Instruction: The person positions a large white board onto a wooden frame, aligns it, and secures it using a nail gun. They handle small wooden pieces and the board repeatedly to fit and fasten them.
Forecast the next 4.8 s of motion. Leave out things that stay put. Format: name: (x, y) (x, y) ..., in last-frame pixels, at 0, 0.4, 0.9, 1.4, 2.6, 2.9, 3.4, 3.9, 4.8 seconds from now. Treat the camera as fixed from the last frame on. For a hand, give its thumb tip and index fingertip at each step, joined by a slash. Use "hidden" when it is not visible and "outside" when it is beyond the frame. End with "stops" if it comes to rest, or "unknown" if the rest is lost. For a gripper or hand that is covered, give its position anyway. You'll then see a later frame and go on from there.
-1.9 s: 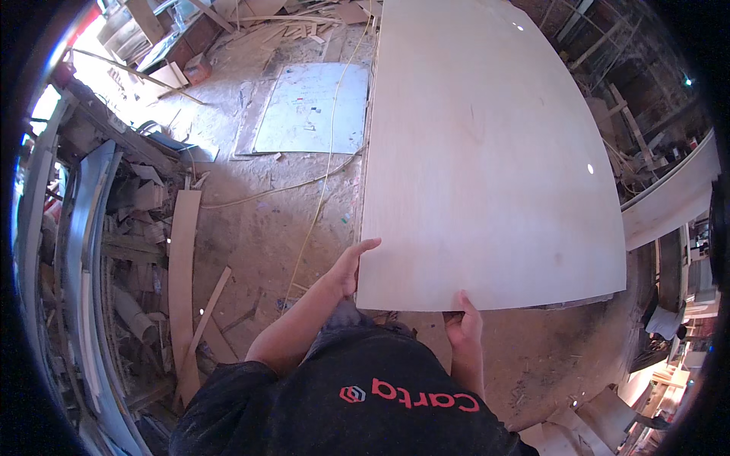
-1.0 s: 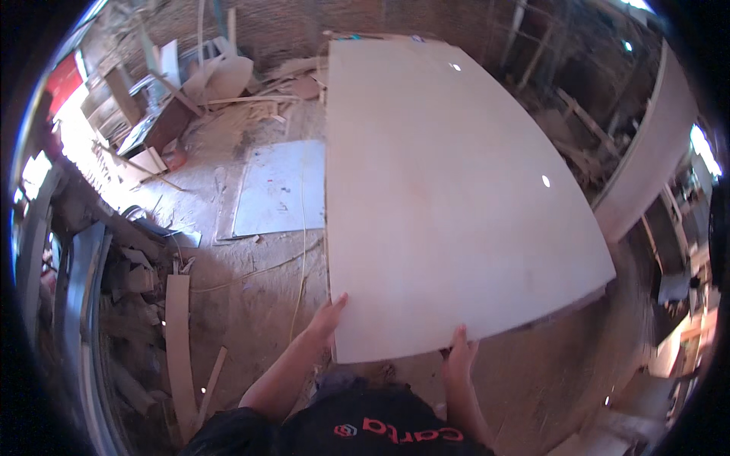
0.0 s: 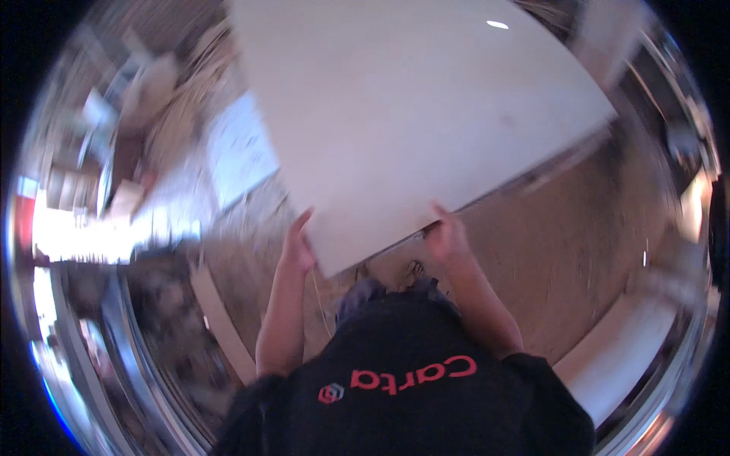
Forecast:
large white plywood board: (399, 97) (405, 90) (415, 68) (420, 66) (364, 38) stops
left hand: (309, 210)/(331, 212) (310, 209)/(337, 209) (318, 211)/(349, 214) (330, 208)/(361, 212) (361, 194)/(351, 181) (479, 141)/(462, 124) (578, 98)/(567, 78) (585, 89)/(566, 71) (574, 97)/(564, 87)
right hand: (433, 202)/(426, 197) (447, 192)/(437, 187) (465, 181)/(459, 178) (474, 179)/(469, 176) (470, 299)/(472, 295) (524, 313)/(524, 314) (552, 294)/(554, 296) (568, 282)/(568, 280) (571, 289)/(569, 281)

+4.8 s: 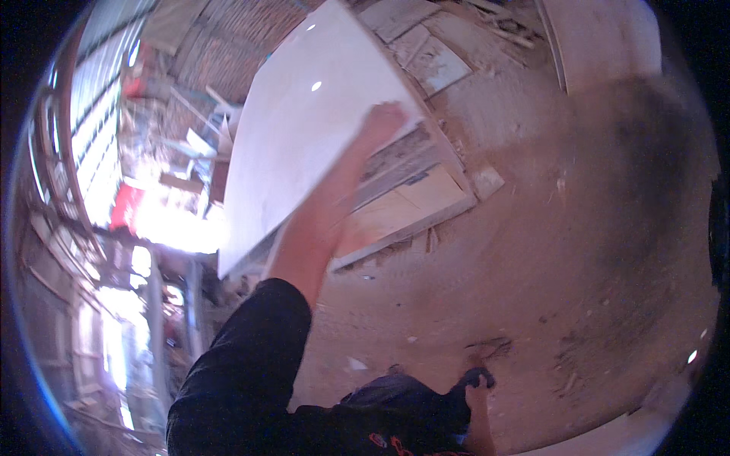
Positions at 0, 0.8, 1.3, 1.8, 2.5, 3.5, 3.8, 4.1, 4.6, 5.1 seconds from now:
left hand: (409, 120)/(403, 111) (303, 411)/(304, 411) (317, 391)/(321, 393) (296, 365)/(300, 367) (253, 303)/(254, 304) (229, 192)/(232, 193) (236, 191)/(239, 192) (243, 179)/(244, 180) (243, 119)/(245, 120) (250, 128)/(250, 130)
right hand: (469, 386)/(484, 376) (409, 351)/(414, 347) (245, 255)/(248, 254) (220, 291)/(221, 289) (268, 239)/(273, 237) (260, 210)/(261, 208) (265, 165)/(267, 164) (262, 126)/(263, 125) (264, 99)/(264, 101) (286, 55)/(290, 56)

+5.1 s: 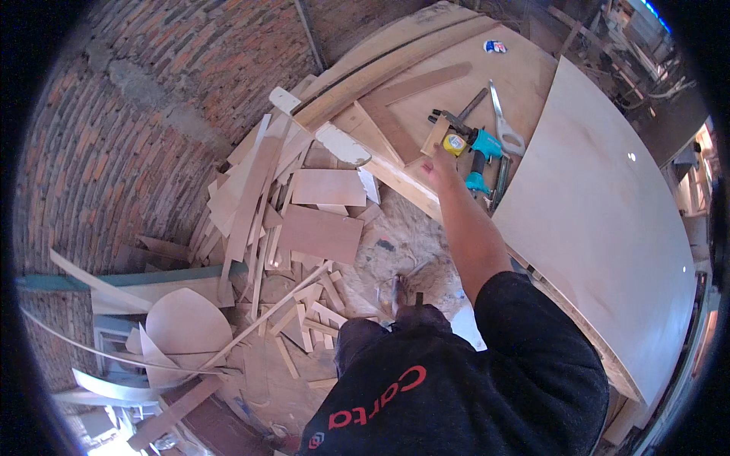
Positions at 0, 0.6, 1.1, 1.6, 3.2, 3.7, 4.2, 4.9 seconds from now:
small wooden block: (435, 136) (458, 154) (550, 358) outside outside outside outside (613, 439)
left hand: (337, 383)/(341, 384) (320, 275)/(320, 278) (392, 275)/(393, 272) (474, 365)/(472, 356) (571, 425)/(568, 420) (597, 421)/(597, 418) (589, 410)/(588, 407) (600, 410)/(597, 409)
right hand: (435, 144)/(434, 147) (460, 194)/(450, 179) (521, 356)/(519, 340) (529, 455)/(531, 437) outside outside outside (607, 438)/(605, 438)

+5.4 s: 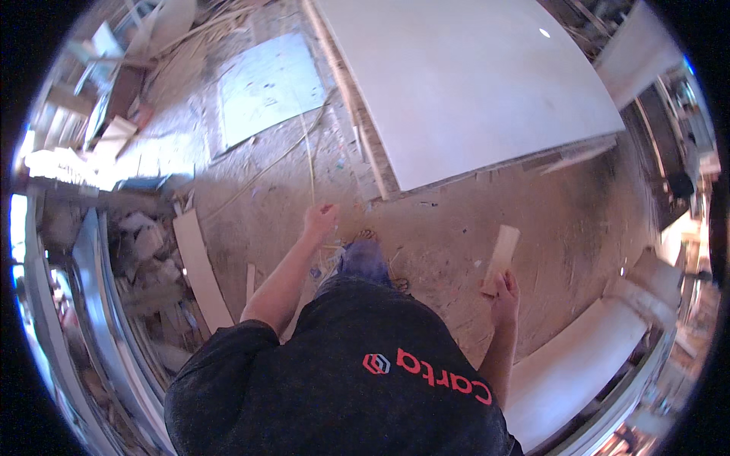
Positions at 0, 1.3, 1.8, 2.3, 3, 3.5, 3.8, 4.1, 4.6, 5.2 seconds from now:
large white plywood board: (468, 74) (452, 71) (451, 72) (452, 69) (443, 68) (441, 65) stops
small wooden block: (501, 260) hidden hidden hidden hidden (389, 144) stops
left hand: (336, 207)/(335, 215) (384, 157)/(399, 157) (382, 154)/(400, 156) (383, 152)/(403, 153) (385, 149)/(406, 147) (390, 150)/(409, 148) (389, 150)/(408, 147) (390, 149)/(402, 146) stops
right hand: (495, 278)/(496, 270) (465, 157)/(454, 156) (461, 159)/(452, 159) (466, 161)/(456, 159) (468, 161)/(461, 160) (468, 159)/(463, 158) (470, 152)/(463, 153) (476, 153)/(470, 152) stops

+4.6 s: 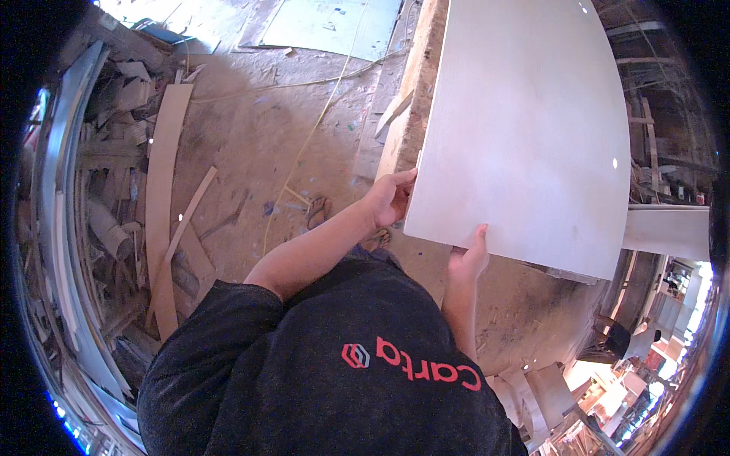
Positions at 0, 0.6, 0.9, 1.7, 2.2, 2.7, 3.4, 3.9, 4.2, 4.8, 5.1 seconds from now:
large white plywood board: (525, 131) (526, 131) (526, 133) (530, 158) (518, 169) (515, 171) (506, 175) (507, 173) (510, 171) (518, 168) (518, 170)
small wooden block: (419, 162) (419, 161) (419, 161) hidden hidden (389, 257) (394, 221) hidden hidden hidden hidden
right hand: (484, 226)/(480, 222) (483, 226)/(478, 221) (482, 226)/(479, 221) (445, 249)/(439, 209) (440, 225)/(424, 197) (403, 268)/(398, 240) (425, 237)/(434, 219) (450, 239)/(442, 215) (480, 245)/(467, 212) (474, 230)/(465, 204) (478, 231)/(469, 203)

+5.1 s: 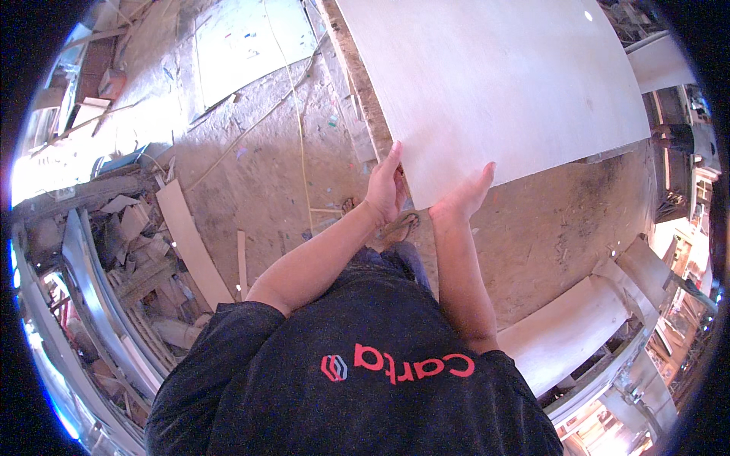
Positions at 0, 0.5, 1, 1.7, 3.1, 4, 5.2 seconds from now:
large white plywood board: (496, 80) (491, 73) (490, 75) (486, 66) (488, 56) (483, 62) (493, 65)
small wooden block: hidden (406, 186) (407, 187) (398, 177) (390, 172) (430, 210) (418, 198)
left hand: (396, 144)/(419, 149) (399, 147)/(421, 153) (401, 146)/(423, 153) (394, 137)/(416, 139) (387, 132)/(414, 138) (395, 138)/(412, 143) (399, 140)/(416, 144)
right hand: (493, 166)/(470, 141) (491, 160)/(467, 135) (488, 157)/(466, 136) (476, 168)/(457, 156) (454, 169)/(441, 160) (444, 197)/(431, 190) (434, 190)/(443, 177)

